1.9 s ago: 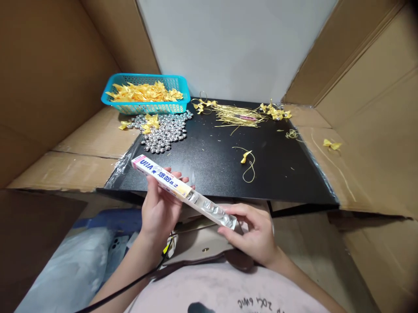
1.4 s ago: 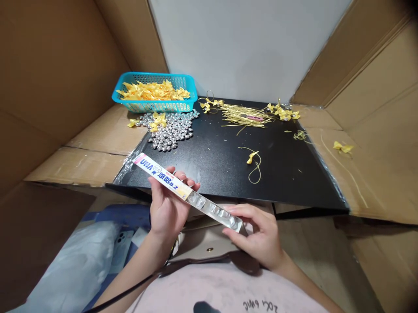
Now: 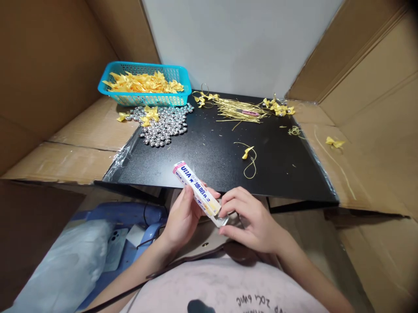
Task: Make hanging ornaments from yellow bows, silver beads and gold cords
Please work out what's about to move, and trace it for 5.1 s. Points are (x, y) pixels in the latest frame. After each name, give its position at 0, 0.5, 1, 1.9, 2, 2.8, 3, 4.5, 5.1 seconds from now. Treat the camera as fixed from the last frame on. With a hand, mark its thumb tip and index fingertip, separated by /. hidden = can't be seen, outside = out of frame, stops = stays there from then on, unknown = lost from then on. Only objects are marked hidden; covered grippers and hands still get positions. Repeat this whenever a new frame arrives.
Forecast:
white UHA candy pack: (198, 191) (223, 183) (228, 188) (199, 180) (199, 182) (185, 226) (202, 228) hidden hidden
silver foil candy wrapper: (219, 217) hidden hidden (224, 231) (221, 229) (253, 206) (243, 210) (225, 215) (228, 227)
beige flap handbag: (204, 237) (204, 237) (204, 237) (204, 237) (204, 237) (200, 219) (206, 224) (211, 250) (211, 250)
left hand: (192, 184)/(206, 186) (228, 187)/(219, 192) (236, 192)/(226, 198) (193, 166)/(207, 173) (193, 165)/(207, 174) (183, 233)/(182, 235) (193, 242)/(203, 229) (232, 227)/(236, 213) (231, 233)/(234, 244)
right hand: (218, 232)/(221, 221) (208, 232)/(208, 216) (215, 238)/(206, 221) (223, 228)/(214, 234) (220, 233)/(205, 243) (250, 202)/(250, 213) (235, 215)/(236, 221) (230, 219)/(231, 218) (224, 241)/(237, 234)

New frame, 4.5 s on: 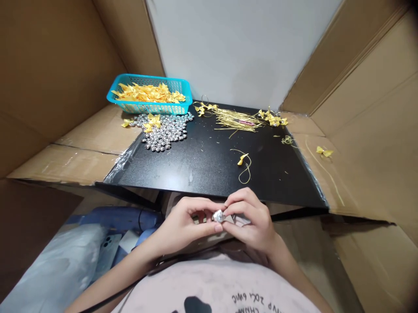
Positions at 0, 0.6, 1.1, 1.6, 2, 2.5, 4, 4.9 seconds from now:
silver foil candy wrapper: (219, 217) (221, 228) (221, 228) (220, 218) (221, 216) (218, 218) (220, 219) (222, 224)
left hand: (224, 228)/(229, 215) (223, 233)/(226, 244) (221, 230)/(232, 239) (221, 224)/(228, 211) (214, 223)/(213, 222) (212, 224)/(210, 222) (216, 222)/(216, 219) (215, 226)/(214, 220)
right hand: (223, 220)/(224, 219) (216, 240)/(229, 234) (219, 247)/(233, 238) (231, 214)/(228, 220) (231, 211)/(232, 219) (226, 218)/(224, 217) (228, 216)/(231, 224) (227, 217)/(231, 221)

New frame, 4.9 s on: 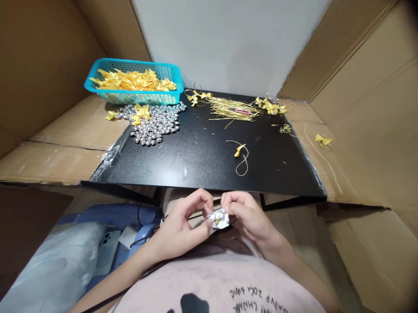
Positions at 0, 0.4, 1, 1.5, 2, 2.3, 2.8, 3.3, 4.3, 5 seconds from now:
silver foil candy wrapper: (219, 219) (217, 218) (218, 224) (214, 204) (212, 206) (213, 208) (210, 200) (209, 209) (212, 233) (235, 263)
yellow candy piece: (217, 221) (215, 218) (214, 223) (212, 203) (210, 203) (212, 205) (210, 195) (209, 204) (213, 226) hidden
left hand: (211, 221)/(210, 215) (213, 218)/(209, 210) (212, 221)/(210, 214) (203, 206)/(202, 212) (202, 201)/(199, 210) (203, 203)/(200, 214) (197, 191)/(194, 204) (200, 200)/(198, 213) (206, 226)/(198, 233) unknown
right hand: (224, 211)/(228, 215) (225, 211)/(219, 208) (223, 210)/(224, 217) (222, 197)/(226, 208) (222, 200)/(216, 201) (221, 198)/(222, 205) (221, 193)/(226, 200) (224, 200)/(218, 203) (230, 214)/(226, 222) unknown

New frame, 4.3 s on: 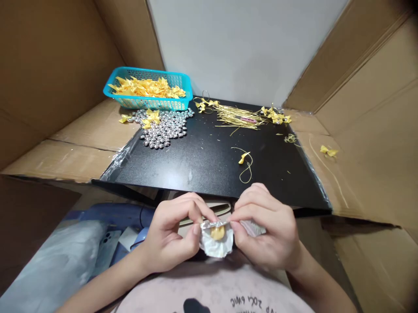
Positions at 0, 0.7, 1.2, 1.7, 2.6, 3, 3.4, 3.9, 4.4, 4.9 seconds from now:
silver foil candy wrapper: (216, 239) (242, 268) (244, 248) (245, 233) (225, 203) (224, 205) (223, 216) (226, 214) (219, 218) (221, 210)

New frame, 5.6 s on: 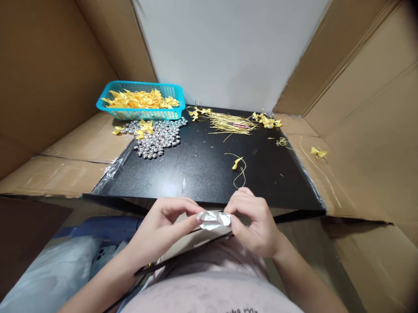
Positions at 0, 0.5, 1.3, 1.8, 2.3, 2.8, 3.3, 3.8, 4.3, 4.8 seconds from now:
silver foil candy wrapper: (215, 220) (215, 218) (217, 222) (210, 221) (204, 220) (207, 219) (207, 208) (207, 206) (210, 205) (213, 214)
left hand: (205, 220)/(208, 226) (208, 214)/(210, 211) (206, 220)/(209, 224) (201, 222)/(210, 222) (205, 217)/(202, 221) (209, 215)/(203, 222) (209, 205)/(203, 202) (205, 207)/(209, 203) (213, 205)/(210, 210) (216, 217)/(210, 206)
right hand: (231, 217)/(230, 226) (231, 214)/(227, 224) (232, 220)/(222, 217) (215, 220)/(216, 225) (206, 221)/(209, 226) (208, 215)/(216, 230) (210, 212)/(209, 221) (213, 207)/(207, 208) (224, 193)/(233, 204) (210, 204)/(223, 223)

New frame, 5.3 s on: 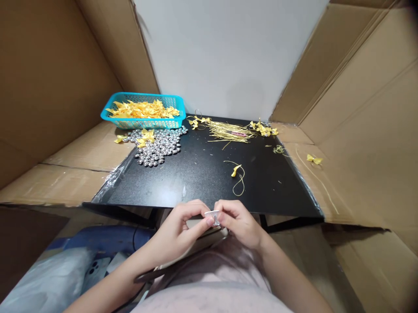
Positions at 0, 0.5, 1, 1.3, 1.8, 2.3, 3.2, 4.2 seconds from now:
left hand: (215, 219)/(211, 232) (214, 220)/(210, 230) (216, 224)/(215, 220) (204, 213)/(212, 216) (216, 223)/(218, 223) (214, 218)/(217, 223) (216, 222)/(213, 234) (211, 216)/(201, 237)
right hand: (214, 214)/(219, 228) (214, 219)/(217, 230) (218, 216)/(223, 231) (222, 220)/(216, 221) (224, 223)/(217, 220) (220, 217)/(216, 218) (224, 218)/(218, 219) (217, 214)/(219, 228)

